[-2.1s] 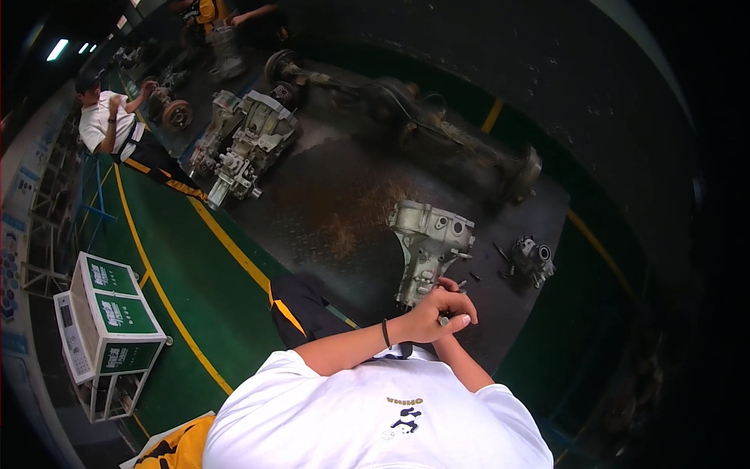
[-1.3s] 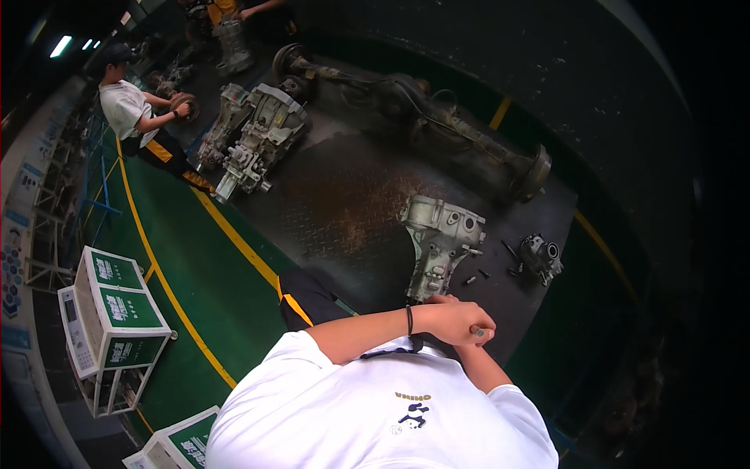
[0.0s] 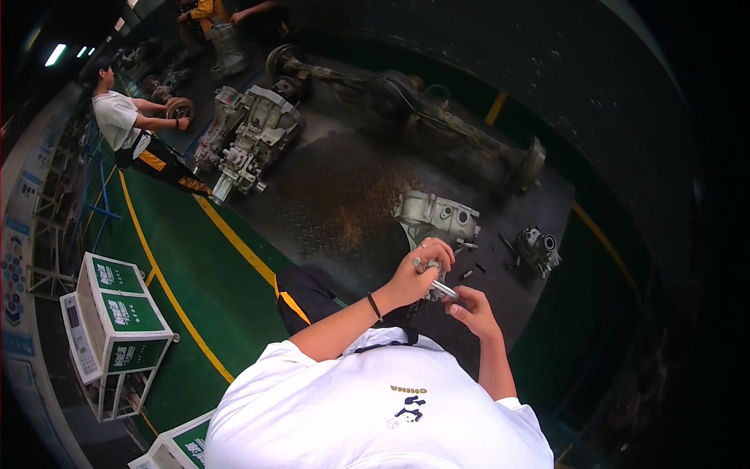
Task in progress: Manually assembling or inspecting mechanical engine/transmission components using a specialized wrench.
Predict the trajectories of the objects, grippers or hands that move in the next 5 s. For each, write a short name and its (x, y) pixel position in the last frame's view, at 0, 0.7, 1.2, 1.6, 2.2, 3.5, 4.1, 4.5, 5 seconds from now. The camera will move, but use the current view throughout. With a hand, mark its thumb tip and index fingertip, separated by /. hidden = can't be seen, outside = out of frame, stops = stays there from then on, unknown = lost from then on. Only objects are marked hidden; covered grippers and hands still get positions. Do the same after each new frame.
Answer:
chrome crank speed wrench: (438, 285) (432, 299) (460, 316) (443, 306) (441, 312) (444, 319) (445, 294) (434, 303) (443, 284)
left hand: (430, 273)/(442, 272) (443, 308)/(454, 315) (469, 310)/(481, 310) (451, 358)/(461, 362) (439, 269)/(441, 300) (493, 358)/(489, 356) (437, 266)/(444, 284) (498, 313)/(486, 320) (443, 269)/(436, 288)
right hand: (449, 308)/(447, 304) (436, 268)/(437, 267) (400, 318)/(398, 314) (430, 267)/(429, 277) (424, 326)/(426, 324) (412, 293)/(411, 295) (446, 296)/(448, 300) (403, 290)/(404, 291) (446, 268)/(444, 272)

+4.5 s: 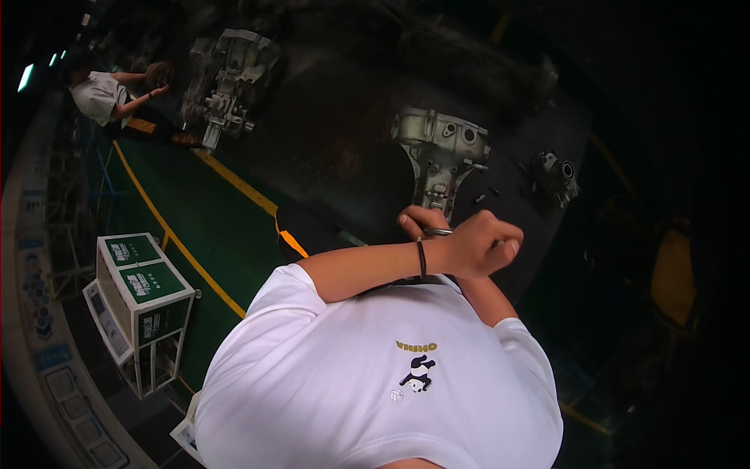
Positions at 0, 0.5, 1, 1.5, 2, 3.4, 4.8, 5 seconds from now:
chrome crank speed wrench: (438, 232) (449, 210) (426, 231) (420, 220) (453, 212) (443, 214) hidden hidden
left hand: (512, 247)/(499, 254) (444, 193)/(438, 215) (488, 260)/(467, 264) (420, 168)/(411, 194) (474, 257)/(465, 259) (460, 251)/(443, 253) (309, 323)/(304, 324) (289, 317)/(297, 326)
right hand: (405, 218)/(406, 219) (452, 190)/(450, 196) (391, 216)/(388, 212) (421, 250)/(418, 243) (433, 185)/(431, 181) (447, 223)/(447, 199) (490, 187)/(499, 179) (485, 164)/(490, 158)

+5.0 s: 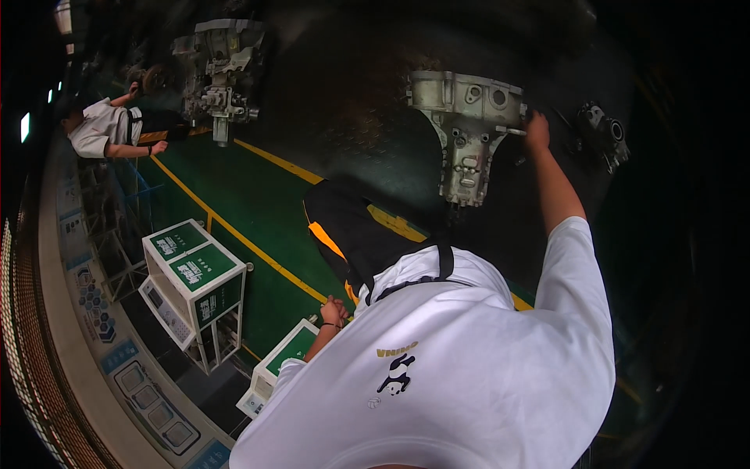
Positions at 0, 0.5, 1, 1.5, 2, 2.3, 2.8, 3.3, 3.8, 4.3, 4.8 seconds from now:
long dark bolt: hidden hidden hidden (514, 126) (465, 129) (458, 114) hidden hidden hidden hidden hidden
left hand: (331, 293)/(339, 302) (339, 297)/(347, 310) (343, 281)/(348, 291) (354, 277)/(349, 272) (363, 282)/(355, 274) (363, 278)/(355, 271) (352, 268)/(355, 266) (350, 266)/(354, 263) (338, 270)/(345, 270) (335, 275)/(340, 276) (332, 282)/(331, 282)
right hand: (525, 119)/(531, 111) (525, 107)/(531, 107) (549, 110)/(547, 107) (522, 122)/(520, 105) (475, 127)/(473, 116) (469, 127)/(462, 113) (465, 148)/(454, 117) (464, 153)/(460, 125) (530, 161)/(532, 154) (555, 135)/(564, 122) (559, 129)/(562, 120)

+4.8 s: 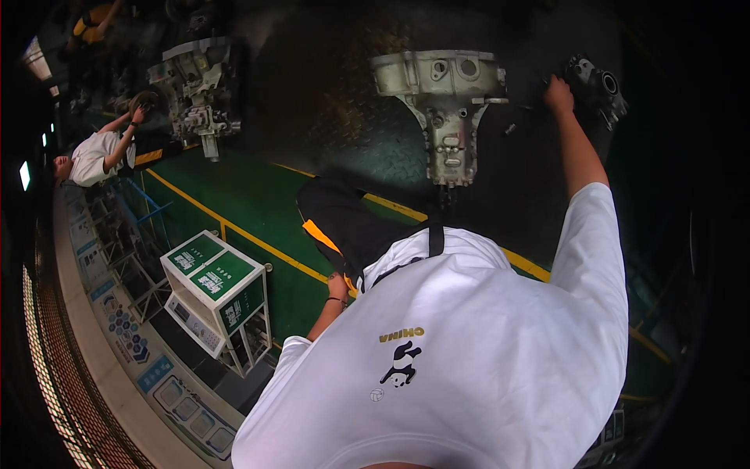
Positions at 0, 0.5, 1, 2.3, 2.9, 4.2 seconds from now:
chrome crank speed wrench: hidden hidden hidden (292, 257) (396, 250) (399, 189)
long dark bolt: (547, 82) (552, 89) (483, 124) hidden hidden hidden
left hand: (342, 275)/(341, 275) (341, 266)/(345, 263) (337, 259)/(349, 256) (256, 237)/(275, 243) (338, 322)/(361, 315) (319, 201)/(346, 215)
right hand: (549, 87)/(550, 77) (550, 86)/(554, 81) (497, 116)/(494, 116) (464, 137)/(474, 110) (430, 157)/(406, 170) (420, 132)/(411, 135)

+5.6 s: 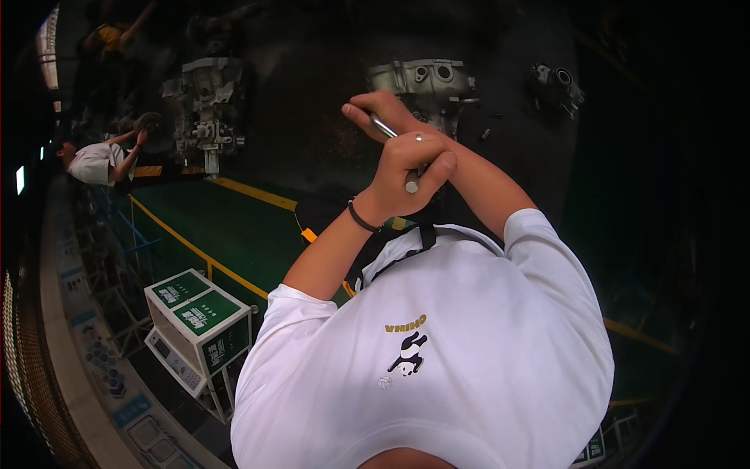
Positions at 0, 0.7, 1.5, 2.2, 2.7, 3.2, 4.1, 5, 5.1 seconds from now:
chrome crank speed wrench: (388, 131) (412, 116) (438, 101) (403, 178) (382, 128) (382, 122) (415, 114) (391, 116) (432, 91)
left hand: (446, 152)/(441, 161) (450, 91)/(449, 120) (428, 27)/(423, 67) (473, 204)/(457, 210) (334, 100)/(343, 130) (452, 114)/(443, 136) (505, 124)/(490, 134) (419, 52)/(408, 80) (458, 90)/(452, 103)
right hand: (347, 108)/(369, 118) (386, 149)/(397, 153) (427, 105)/(435, 122) (363, 158)/(384, 162) (392, 125)/(411, 135) (350, 107)/(364, 109) (368, 98)/(387, 114) (378, 124)/(391, 132) (362, 130)/(370, 127)

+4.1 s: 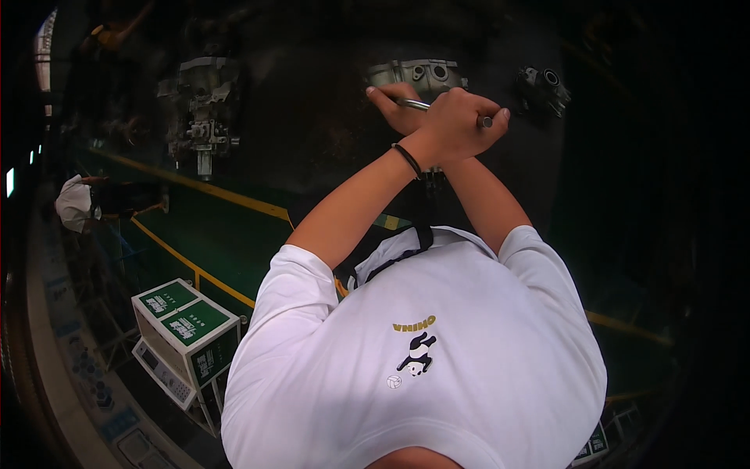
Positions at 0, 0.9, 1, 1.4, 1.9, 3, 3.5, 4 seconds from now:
chrome crank speed wrench: (418, 106) (395, 108) (434, 85) (444, 104) (385, 114) (405, 111) (427, 101) (419, 117)
left hand: (503, 110)/(489, 122) (426, 46)/(415, 71) (461, 81)/(454, 93) (474, 131)/(462, 142) (420, 63)/(408, 83) (390, 53)/(382, 86) (480, 125)/(466, 136) (412, 62)/(409, 92)
right hand: (372, 92)/(389, 108) (379, 119)/(392, 127) (365, 123)/(371, 122) (422, 66)/(420, 88) (379, 130)/(382, 126) (401, 122)/(406, 118) (395, 83)/(401, 96) (422, 113)/(423, 113)

